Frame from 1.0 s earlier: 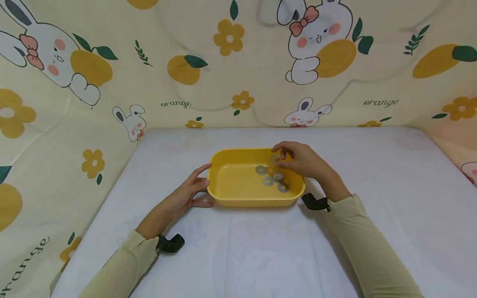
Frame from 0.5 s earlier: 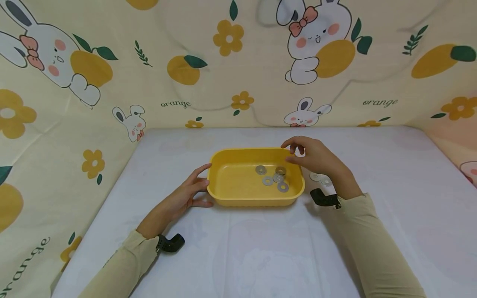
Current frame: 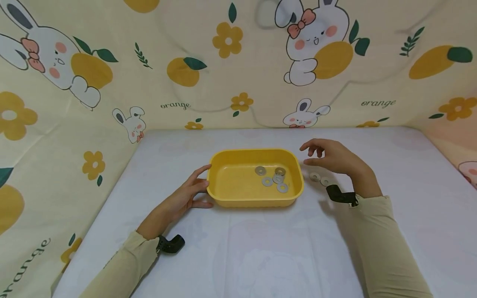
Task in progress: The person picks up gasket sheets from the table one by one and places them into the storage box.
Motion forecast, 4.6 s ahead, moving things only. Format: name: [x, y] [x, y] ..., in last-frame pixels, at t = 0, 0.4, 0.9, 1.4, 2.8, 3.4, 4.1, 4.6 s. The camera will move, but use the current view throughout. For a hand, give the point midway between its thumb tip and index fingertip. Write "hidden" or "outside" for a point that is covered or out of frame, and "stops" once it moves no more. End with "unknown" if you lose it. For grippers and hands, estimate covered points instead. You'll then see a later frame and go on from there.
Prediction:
silver metal washer: [315, 176] [315, 176] [315, 176] [313, 175] [311, 170] [310, 164] [311, 159] [311, 157]
right hand: [307, 157] [317, 166] [317, 177] [317, 177] [314, 172] [313, 166] [314, 161] [314, 158]

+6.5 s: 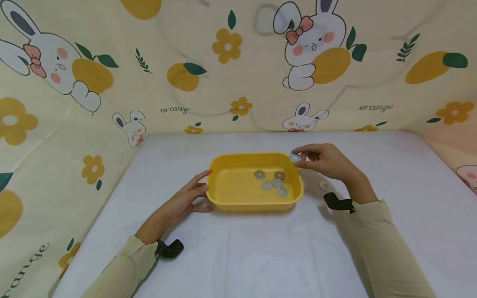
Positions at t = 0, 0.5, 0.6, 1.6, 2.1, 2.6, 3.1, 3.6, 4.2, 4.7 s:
silver metal washer: [295, 157] [282, 165] [280, 165] [270, 173] stops
right hand: [298, 160] [286, 167] [285, 168] [286, 163] [315, 174] [325, 185] [327, 186] [324, 186] stops

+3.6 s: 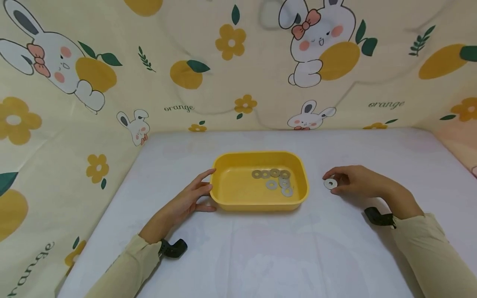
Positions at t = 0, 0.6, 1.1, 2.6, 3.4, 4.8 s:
silver metal washer: [330, 184] [328, 182] [327, 179] [325, 172] [321, 164] [287, 167]
right hand: [330, 186] [330, 185] [329, 183] [328, 175] [324, 168] [291, 171]

